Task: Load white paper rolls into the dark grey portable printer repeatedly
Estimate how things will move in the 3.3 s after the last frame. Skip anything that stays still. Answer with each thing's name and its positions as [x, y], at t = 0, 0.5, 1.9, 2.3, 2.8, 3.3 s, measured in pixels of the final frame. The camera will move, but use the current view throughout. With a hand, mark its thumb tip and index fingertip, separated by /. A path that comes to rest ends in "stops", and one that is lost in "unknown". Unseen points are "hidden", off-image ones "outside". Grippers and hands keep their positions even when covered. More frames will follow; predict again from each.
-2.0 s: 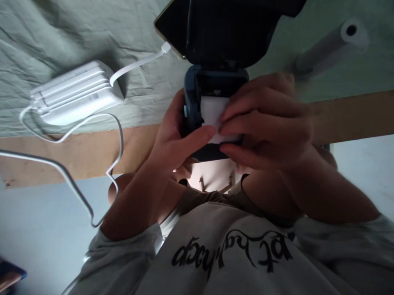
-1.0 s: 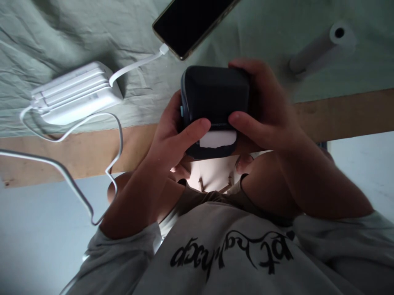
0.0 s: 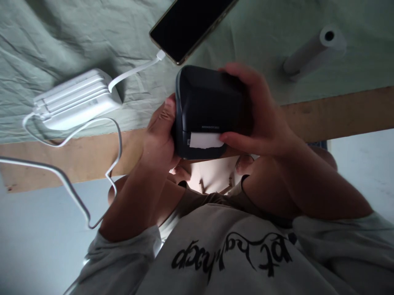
white paper roll with wide core: [206, 140] hidden [265, 74] [264, 79] stops
white paper roll with narrow core: [313, 52] [313, 52] [313, 52] [313, 52] [304, 58] [255, 96]
right hand: [222, 143]/[221, 69] [275, 68]/[290, 80] [251, 94]/[261, 62] [342, 51]/outside [287, 80]/[292, 45] [246, 109]/[238, 79]

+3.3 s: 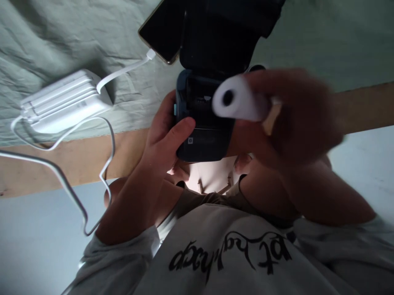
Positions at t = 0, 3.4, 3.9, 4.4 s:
dark grey portable printer: [205, 111] [208, 120] [212, 122] [203, 121]
white paper roll with narrow core: [241, 98] [211, 134] [212, 133] [200, 158]
left hand: [194, 116]/[196, 101] [204, 155]/[186, 79] [201, 157]/[187, 79] unknown
right hand: [237, 111]/[228, 80] [253, 127]/[271, 66] unknown

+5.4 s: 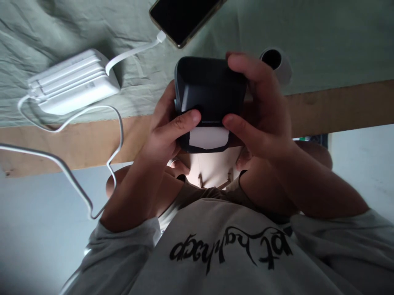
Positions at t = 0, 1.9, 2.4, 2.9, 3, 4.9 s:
dark grey portable printer: [209, 103] [207, 88] [208, 94] [209, 99] stops
white paper roll with wide core: [275, 66] [275, 66] [275, 66] [275, 66] [275, 66] [210, 102]
white paper roll with narrow core: [208, 137] hidden hidden [327, 41] stops
left hand: [199, 102]/[204, 87] [195, 93]/[200, 95] unknown

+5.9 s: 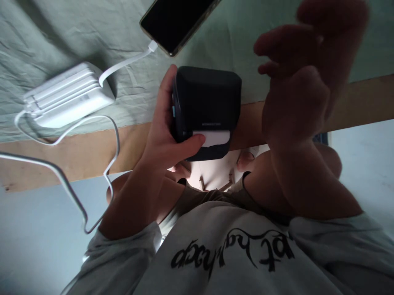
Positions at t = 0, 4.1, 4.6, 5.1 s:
white paper roll with wide core: [212, 138] [255, 68] stops
white paper roll with narrow core: hidden [323, 24] [314, 26] [215, 89]
right hand: [296, 85]/[303, 7] [299, 49]/[316, 7] [291, 55]/outside [211, 107]/[202, 65]

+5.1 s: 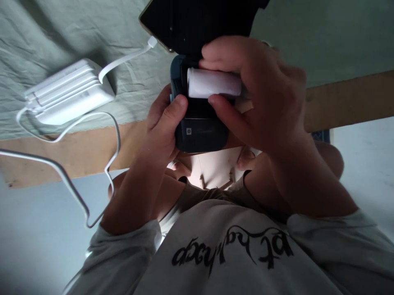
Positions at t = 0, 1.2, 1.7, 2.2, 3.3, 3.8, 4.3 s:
white paper roll with narrow core: [214, 84] [206, 111] [206, 114] [209, 132] [204, 136] stops

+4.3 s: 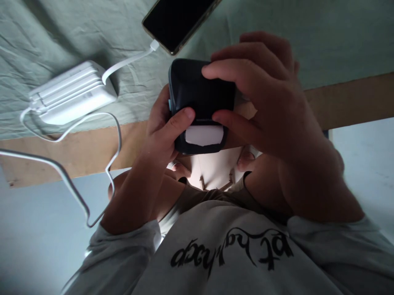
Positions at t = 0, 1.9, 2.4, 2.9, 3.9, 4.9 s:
white paper roll with wide core: [252, 64] [252, 64] [252, 64] [252, 64] [252, 64] [247, 79]
white paper roll with narrow core: [204, 135] [202, 131] [206, 108] [203, 109] hidden [311, 32]
right hand: [211, 115]/[204, 72] [212, 130]/[212, 68] unknown

